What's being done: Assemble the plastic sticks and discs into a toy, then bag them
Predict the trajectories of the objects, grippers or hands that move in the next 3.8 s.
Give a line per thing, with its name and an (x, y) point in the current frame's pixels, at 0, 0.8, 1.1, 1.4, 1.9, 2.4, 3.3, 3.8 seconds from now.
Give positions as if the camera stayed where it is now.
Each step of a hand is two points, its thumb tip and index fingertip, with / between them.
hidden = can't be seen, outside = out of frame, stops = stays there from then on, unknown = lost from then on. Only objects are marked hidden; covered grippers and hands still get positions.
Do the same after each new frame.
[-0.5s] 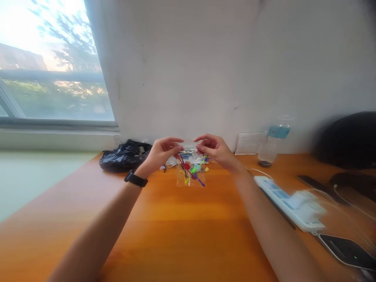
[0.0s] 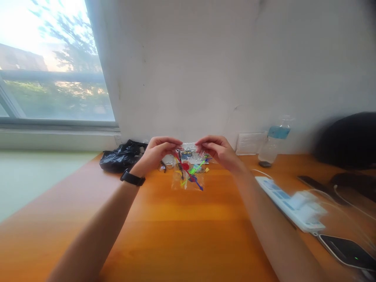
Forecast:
clear plastic bag of colorful sticks and discs: (189, 167) (188, 161) (192, 163) (189, 158) (190, 160) (190, 159) (188, 161) (187, 171)
left hand: (178, 146)/(181, 144) (185, 147)/(183, 142) (183, 149)/(182, 147) (179, 144)/(181, 142) (183, 146)/(182, 146) (176, 145)/(181, 144) (184, 151)/(180, 152) (186, 153)/(183, 156)
right hand: (202, 144)/(198, 146) (195, 148)/(195, 141) (198, 145)/(198, 143) (201, 143)/(199, 145) (196, 145)/(195, 138) (198, 141)/(194, 142) (191, 148)/(189, 151) (189, 150)/(186, 155)

